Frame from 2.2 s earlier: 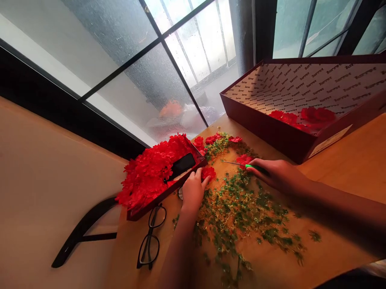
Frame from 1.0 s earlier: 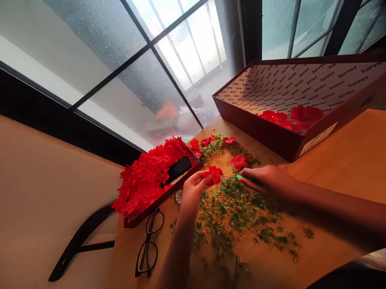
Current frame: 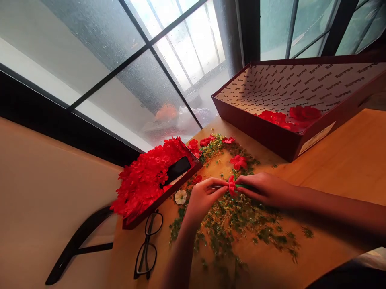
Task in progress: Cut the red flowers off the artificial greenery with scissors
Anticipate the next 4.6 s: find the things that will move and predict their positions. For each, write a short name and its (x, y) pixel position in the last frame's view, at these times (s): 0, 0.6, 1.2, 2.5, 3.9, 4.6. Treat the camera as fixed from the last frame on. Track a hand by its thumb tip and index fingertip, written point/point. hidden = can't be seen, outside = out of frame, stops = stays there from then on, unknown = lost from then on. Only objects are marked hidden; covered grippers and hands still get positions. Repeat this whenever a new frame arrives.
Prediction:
green-handled metal tool: (237, 186) (237, 182) (239, 168) (237, 176) (237, 188) (235, 177)
red fabric flower: (232, 185) (228, 183) (207, 177) (211, 174) stops
left hand: (230, 189)/(231, 186) (227, 185)/(229, 181) (202, 175)/(202, 173) (211, 174)/(209, 169) (231, 190)/(236, 186) (207, 179)/(206, 178)
right hand: (241, 190)/(235, 190) (238, 187)/(234, 183) (243, 175)/(240, 173) (242, 181)/(239, 180) (240, 192)/(238, 191) (240, 183)/(238, 183)

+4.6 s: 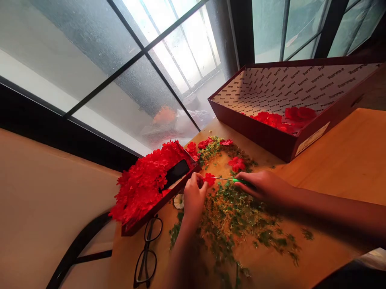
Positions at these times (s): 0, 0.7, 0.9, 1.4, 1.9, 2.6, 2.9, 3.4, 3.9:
green-handled metal tool: (233, 180) (234, 181) (234, 180) (235, 180) (239, 191) (230, 170) (228, 177) (227, 182) (226, 184)
red fabric flower: (209, 180) (212, 177) (212, 177) (230, 178) (234, 189) (237, 174) (235, 179) (233, 183) (233, 185)
left hand: (206, 182)/(205, 181) (209, 178)/(207, 177) (209, 178)/(206, 177) (219, 182)/(221, 179) (231, 191)/(229, 188) (206, 187)/(209, 187) (214, 188)/(213, 188) (208, 182)/(211, 178) (218, 186)/(218, 183)
right hand: (238, 185)/(237, 185) (238, 185)/(237, 186) (238, 184)/(236, 184) (238, 185)/(236, 184) (239, 194)/(233, 190) (241, 177)/(237, 175) (239, 183)/(237, 182) (237, 186)/(234, 184) (237, 189)/(233, 187)

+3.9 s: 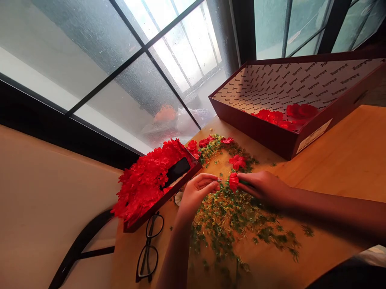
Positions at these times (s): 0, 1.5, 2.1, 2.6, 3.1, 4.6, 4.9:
green-handled metal tool: (227, 181) hidden hidden hidden (188, 124) (180, 168) (187, 168)
red fabric flower: (233, 182) hidden hidden hidden hidden (268, 102) (268, 102)
red fabric flower: hidden hidden hidden (111, 213) (106, 189) (139, 181) (136, 184)
left hand: (218, 183)/(219, 180) (123, 195)/(128, 189) (130, 210)/(119, 209) (121, 210)/(122, 206) (122, 188)/(119, 184) (165, 177)/(163, 169) (165, 180)/(160, 172)

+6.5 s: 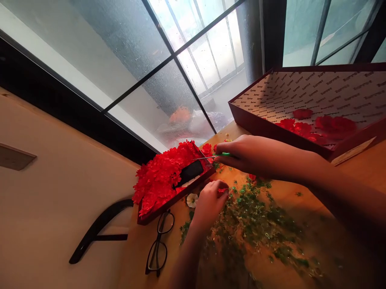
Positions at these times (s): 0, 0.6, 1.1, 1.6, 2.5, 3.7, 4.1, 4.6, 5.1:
green-handled metal tool: (220, 155) (222, 164) (218, 165) (208, 167) (218, 162) (213, 166) (213, 165) (205, 156) (194, 144)
red fabric flower: (223, 190) (223, 190) (223, 190) (223, 190) (197, 174) (198, 174) (198, 173) (199, 177) (207, 146)
left hand: (227, 191)/(230, 190) (190, 174)/(190, 172) (189, 175)/(190, 171) (197, 176)/(193, 169) (197, 174)/(193, 170) (196, 173)/(194, 173) (191, 174)/(190, 170) (199, 180)/(196, 177) (209, 188)/(212, 186)
right hand: (219, 159)/(226, 163) (221, 170)/(221, 171) (219, 169)/(218, 170) (207, 173)/(213, 175) (219, 166)/(224, 170) (215, 170)/(217, 171) (211, 173)/(209, 174) (202, 178)/(208, 185) (210, 146)/(218, 156)

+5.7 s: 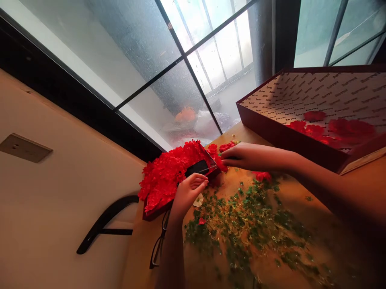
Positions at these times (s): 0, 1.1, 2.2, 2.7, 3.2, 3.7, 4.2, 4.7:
red fabric flower: (221, 163) (226, 162) (224, 165) (224, 165) (225, 165) (224, 166) (215, 175) (211, 175)
left hand: (209, 183)/(209, 180) (208, 176)/(209, 175) (205, 175)/(202, 170) (207, 176)/(203, 171) (203, 175)/(199, 170) (204, 176)/(200, 171) (212, 180)/(210, 173) (207, 180)/(206, 177)
right hand: (224, 164)/(232, 170) (229, 163)/(234, 170) (227, 167)/(232, 173) (226, 167)/(232, 174) (229, 165)/(234, 173) (227, 167)/(232, 174) (220, 178)/(221, 180) (218, 177)/(215, 181)

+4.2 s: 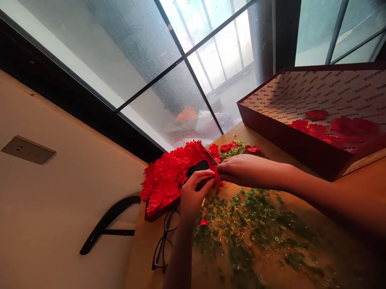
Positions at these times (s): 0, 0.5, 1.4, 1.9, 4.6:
left hand: (214, 181)/(212, 174) (209, 180)/(208, 178) (204, 182)/(201, 178) (208, 186)/(208, 185) (227, 188)/(231, 189)
right hand: (222, 179)/(222, 181) (219, 177)/(217, 181) (212, 180)/(211, 186) (213, 186)/(214, 188) unknown

